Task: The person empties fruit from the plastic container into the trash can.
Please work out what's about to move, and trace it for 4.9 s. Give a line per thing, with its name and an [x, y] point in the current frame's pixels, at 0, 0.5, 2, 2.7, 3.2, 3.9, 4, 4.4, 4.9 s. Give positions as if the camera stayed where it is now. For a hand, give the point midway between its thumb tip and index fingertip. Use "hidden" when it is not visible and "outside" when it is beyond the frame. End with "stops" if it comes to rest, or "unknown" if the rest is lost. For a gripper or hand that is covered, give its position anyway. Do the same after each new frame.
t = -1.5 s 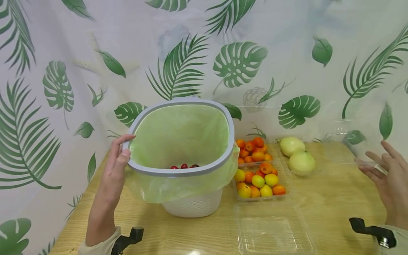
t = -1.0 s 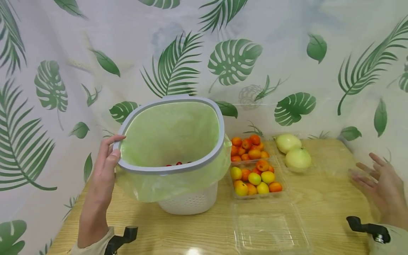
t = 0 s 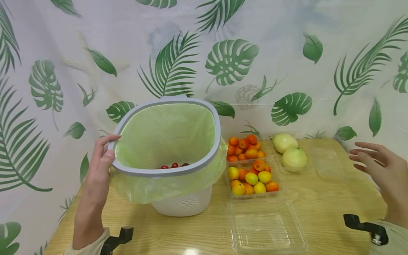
clear plastic container for yellow and orange fruit: [254, 180] [254, 180] [256, 179] [262, 156] [265, 148] [267, 119] [265, 114] [253, 103] [228, 94]
bunch of yellow and orange fruit: [252, 178] [252, 178] [256, 178] [263, 154] [265, 146] [268, 117] [267, 112] [254, 100] [227, 91]
right hand: [349, 145] [298, 155] [276, 168] [287, 149] [294, 140] [304, 119] [304, 114] [295, 100] [271, 93]

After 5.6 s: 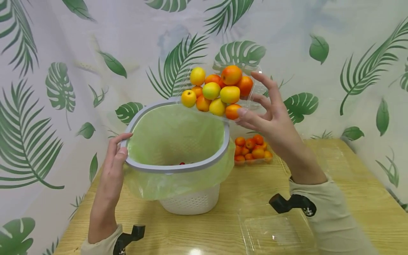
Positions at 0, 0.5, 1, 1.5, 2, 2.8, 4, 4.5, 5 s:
clear plastic container for yellow and orange fruit: [217, 92] [207, 94] [206, 95] [204, 96] [201, 98] [199, 100] [196, 104] [197, 105] [219, 103]
bunch of yellow and orange fruit: [217, 91] [206, 98] [204, 99] [203, 100] [201, 100] [206, 111] [204, 122] [198, 136] [183, 160]
right hand: [249, 95] [235, 99] [230, 104] [226, 108] [223, 114] [222, 116] [217, 121] [216, 122] [234, 115]

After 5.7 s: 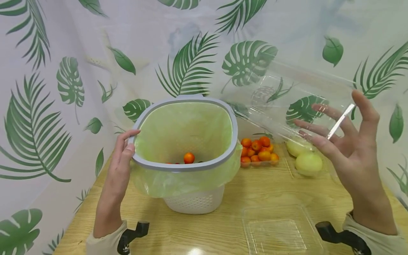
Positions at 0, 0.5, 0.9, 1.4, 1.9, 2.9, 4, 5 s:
clear plastic container for yellow and orange fruit: [296, 108] [300, 128] [284, 140] [269, 163] [266, 184] [264, 189] stops
right hand: [327, 119] [329, 131] [311, 138] [289, 155] [285, 167] [286, 156] [272, 148] [271, 145]

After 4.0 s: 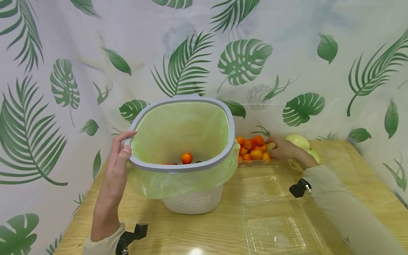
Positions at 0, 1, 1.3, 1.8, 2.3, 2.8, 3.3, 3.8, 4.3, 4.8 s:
clear plastic container for orange fruit: [253, 152] [254, 149] [257, 142] [266, 137] [278, 133] [283, 130] [286, 124] [283, 119] [272, 107] [253, 95]
bunch of orange fruit: [252, 150] [253, 146] [256, 139] [267, 134] [279, 132] [283, 127] [285, 121] [283, 117] [270, 104] [253, 92]
right hand: [269, 146] [268, 144] [273, 137] [288, 133] [303, 132] [310, 129] [317, 127] [318, 123] [310, 109] [293, 96]

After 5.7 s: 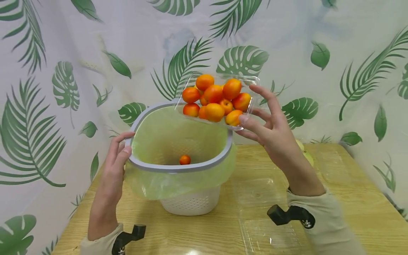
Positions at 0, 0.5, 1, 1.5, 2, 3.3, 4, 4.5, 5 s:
clear plastic container for orange fruit: [215, 100] [211, 98] [211, 98] [210, 99] [209, 100] [204, 106] [203, 107] stops
bunch of orange fruit: [216, 99] [211, 99] [210, 100] [211, 103] [210, 104] [206, 113] [200, 115] [203, 117] [196, 120]
right hand: [249, 104] [239, 107] [237, 109] [234, 113] [232, 117] [229, 124] [226, 126] stops

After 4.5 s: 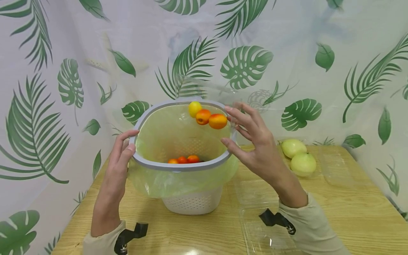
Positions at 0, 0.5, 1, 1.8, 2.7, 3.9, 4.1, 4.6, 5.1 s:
clear plastic container for orange fruit: [207, 107] [206, 106] [210, 105] [282, 105] [262, 137] [254, 157] stops
bunch of orange fruit: [206, 117] [200, 119] [184, 159] stops
right hand: [229, 127] [228, 127] [233, 126] [304, 121] [285, 131] [295, 144] [309, 143] [318, 145] [318, 151]

